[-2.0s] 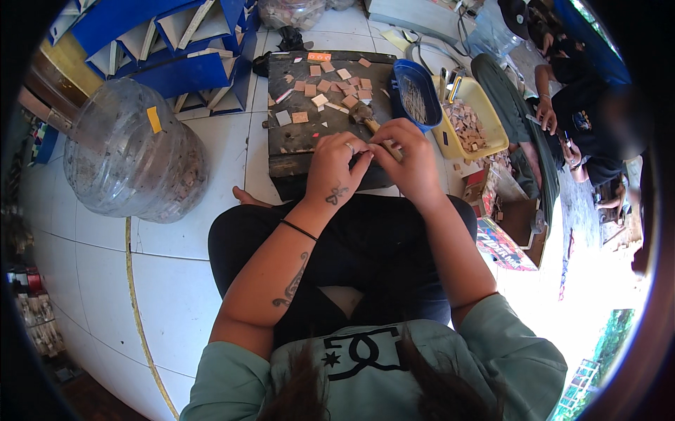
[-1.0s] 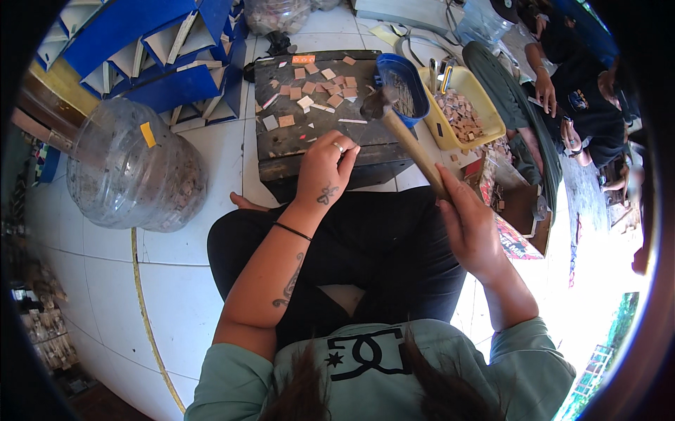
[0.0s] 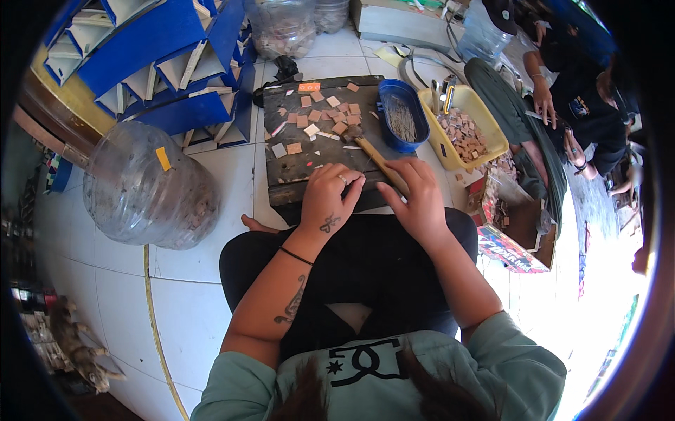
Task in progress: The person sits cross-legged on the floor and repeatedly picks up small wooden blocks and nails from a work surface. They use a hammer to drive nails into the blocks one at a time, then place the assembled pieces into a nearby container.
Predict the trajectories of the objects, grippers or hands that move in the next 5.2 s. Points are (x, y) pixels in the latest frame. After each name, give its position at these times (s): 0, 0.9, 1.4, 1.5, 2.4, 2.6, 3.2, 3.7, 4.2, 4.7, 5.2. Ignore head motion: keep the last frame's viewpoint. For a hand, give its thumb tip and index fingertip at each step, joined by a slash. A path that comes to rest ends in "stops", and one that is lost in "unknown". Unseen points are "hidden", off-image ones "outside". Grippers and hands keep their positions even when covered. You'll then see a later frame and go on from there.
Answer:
wooden-handled hammer: (386, 169) (390, 178) (390, 178) (390, 178) (412, 168) (420, 180) (419, 186) (419, 187) (437, 173) (422, 189) (405, 199)
left hand: (361, 179)/(359, 178) (359, 178)/(361, 184) (365, 176)/(365, 172) (361, 174)/(359, 163) (358, 168)/(354, 168) (358, 167)/(355, 169) (357, 170)/(354, 170) (357, 171)/(354, 171) (349, 168)/(345, 168) (344, 181)/(342, 169) (342, 179)/(335, 177)
right hand: (385, 183)/(391, 161) (372, 152)/(368, 163) (370, 150)/(372, 153) (364, 149)/(370, 147) (428, 211)/(427, 184) (448, 229)/(445, 198) (454, 237)/(448, 204) (452, 237)/(447, 205) (459, 231)/(458, 201) (445, 234)/(445, 208) (430, 241)/(426, 213)

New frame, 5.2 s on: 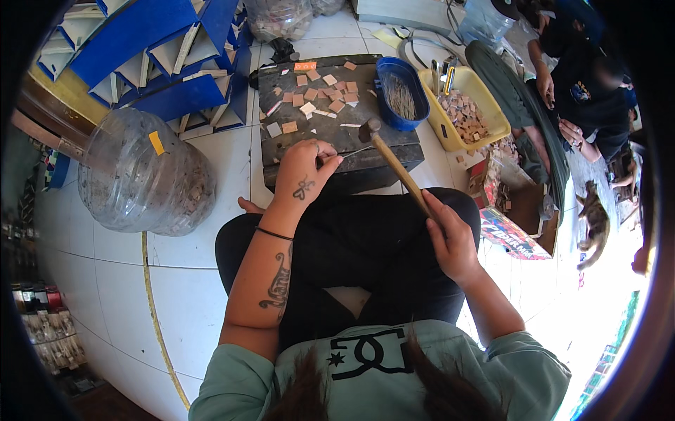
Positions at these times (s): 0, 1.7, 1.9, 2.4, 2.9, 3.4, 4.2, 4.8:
wooden-handled hammer: (405, 178) (423, 168) (421, 168) (422, 166) (413, 162) (410, 155) (421, 168) (409, 177)
thin metal nail: (355, 152) (341, 144) hidden hidden hidden hidden (357, 153) (355, 154)
left hand: (340, 158)/(332, 156) (342, 146)/(341, 127) (340, 144)/(340, 147) (348, 142)/(344, 148) (349, 144)/(341, 154) (349, 145)/(343, 150) (347, 164)/(344, 156) (340, 164)/(338, 161)
right hand: (431, 223)/(427, 193) (442, 220)/(443, 189) (440, 221)/(442, 190) (443, 219)/(443, 189) (445, 219)/(442, 183) (448, 220)/(442, 179) (446, 220)/(445, 187) (434, 222)/(430, 191)

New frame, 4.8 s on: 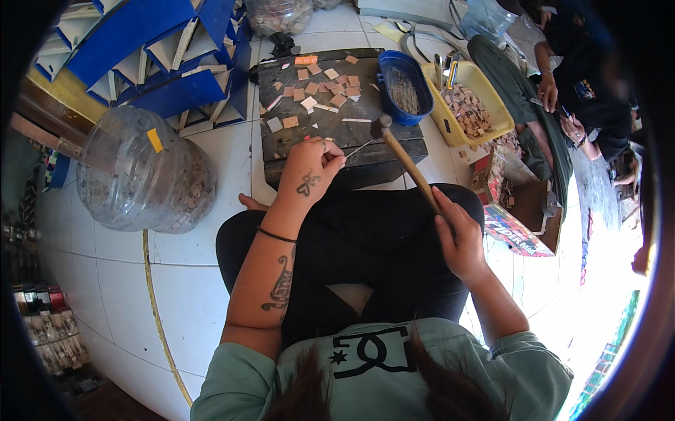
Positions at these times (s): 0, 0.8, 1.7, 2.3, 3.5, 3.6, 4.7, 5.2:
wooden-handled hammer: (412, 173) (413, 172) (423, 168) (429, 166) (411, 144) (411, 144) (410, 143) (403, 156)
thin metal nail: (358, 149) (357, 150) (343, 136) hidden hidden hidden hidden hidden
left hand: (343, 160)/(340, 156) (344, 159)/(341, 155) (348, 140)/(348, 132) (361, 133)/(356, 136) (352, 128)/(347, 128) (352, 128)/(347, 128) (349, 128)/(347, 129) (342, 125)/(352, 128)
right hand: (438, 219)/(434, 187) (436, 212)/(431, 183) (445, 216)/(444, 186) (450, 218)/(450, 186) (447, 208)/(441, 166) (448, 208)/(442, 166) (449, 202)/(441, 160) (426, 196)/(426, 166)

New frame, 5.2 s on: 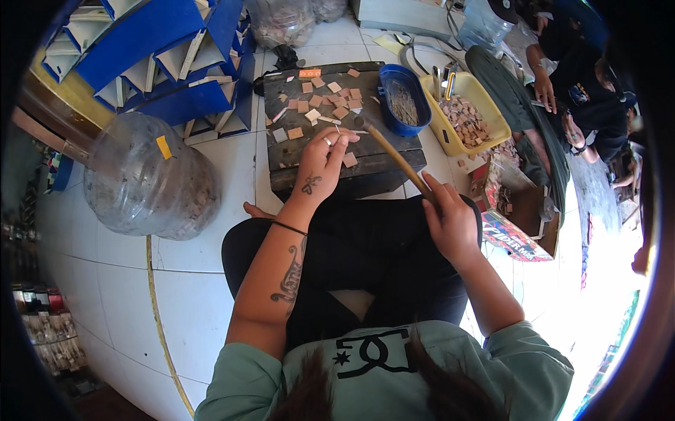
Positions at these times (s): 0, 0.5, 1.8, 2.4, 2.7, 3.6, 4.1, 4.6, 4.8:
small square wooden block: (349, 160) (371, 173) hidden hidden hidden hidden hidden hidden hidden
small square wooden block: hidden hidden hidden (341, 152) (357, 160) stops
thin metal nail: hidden hidden hidden hidden (402, 92) (368, 154) (361, 151) (361, 153) hidden
left hand: (345, 136)/(354, 139) (355, 147)/(371, 147) (350, 95)/(346, 90) (345, 153)/(339, 151) (359, 162)/(355, 159) stops
right hand: (426, 204)/(425, 175) (373, 183)/(376, 162) (399, 91)/(404, 91) (394, 94)/(398, 92) (403, 92)/(407, 93) (368, 146)/(368, 144) (363, 146)/(368, 143) (361, 148)/(365, 145) (360, 150)/(363, 146)

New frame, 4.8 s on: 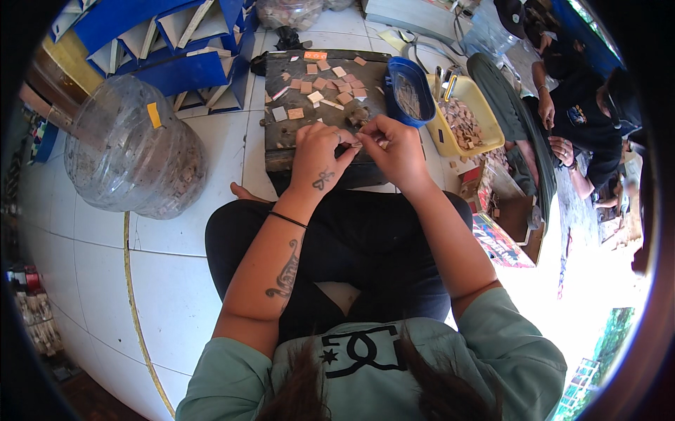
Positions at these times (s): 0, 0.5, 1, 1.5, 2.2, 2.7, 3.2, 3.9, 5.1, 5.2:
wooden-handled hammer: (380, 141) (389, 154) (417, 156) (416, 162) (412, 167) (411, 165) (400, 153) (404, 159) stops
left hand: (354, 150)/(351, 145) (358, 141)/(357, 140) (359, 139)/(357, 140) (359, 142)/(356, 141) (358, 143)/(355, 144) (357, 142)/(355, 142) (366, 141)/(363, 140) (347, 97)/(348, 87) (347, 147)/(347, 134) (347, 147)/(348, 135)
right hand: (361, 138)/(365, 134) (395, 162)/(405, 136) (435, 203)/(433, 172) (440, 210)/(439, 177) (437, 210)/(436, 179) (433, 207)/(432, 177) (413, 171)/(420, 143) (418, 92)/(421, 83) (405, 75)/(401, 71) (402, 91)/(397, 83)

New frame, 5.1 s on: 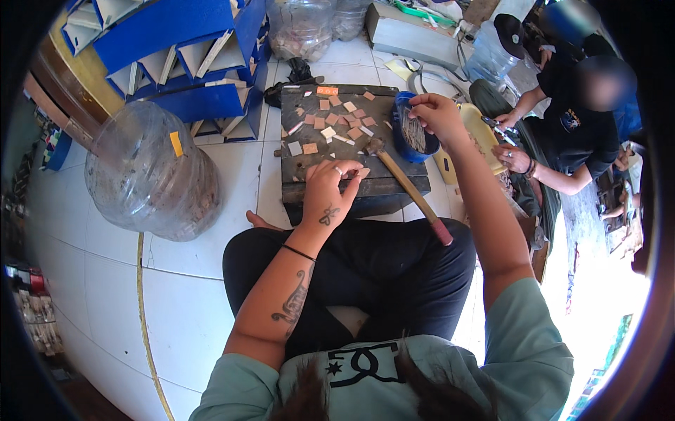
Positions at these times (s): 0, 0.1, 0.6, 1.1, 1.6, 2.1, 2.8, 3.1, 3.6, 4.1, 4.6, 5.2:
wooden-handled hammer: (410, 191) (410, 191) (410, 191) (410, 191) (410, 191) (400, 176) (425, 189) (416, 198) (420, 188) (405, 177) stops
small square wooden block: (364, 172) (365, 174) (364, 179) (365, 180) (365, 180) hidden hidden hidden hidden (376, 192) hidden hidden
thin metal nail: (407, 108) (403, 118) (376, 177) (369, 176) (367, 176) hidden hidden hidden hidden (377, 182) stops
left hand: (357, 180)/(357, 167) (358, 180)/(358, 168) (362, 183)/(360, 178) (364, 184)/(361, 180) (364, 185)/(362, 179) (368, 179)/(365, 180) (368, 177)/(362, 180) (367, 176)/(361, 180) (367, 174)/(365, 173) (378, 194)/(374, 195) (377, 186)/(377, 198) (378, 183)/(380, 203)
right hand: (411, 109)/(407, 105) (408, 125)/(403, 117) (381, 169)/(384, 166) (372, 172)/(374, 169) (370, 174)/(372, 170) (394, 182)/(403, 160) (441, 236)/(443, 201) (436, 245)/(436, 208) (431, 224)/(433, 193) (380, 176)/(383, 172) (381, 169)/(381, 171) (386, 171)/(393, 173)

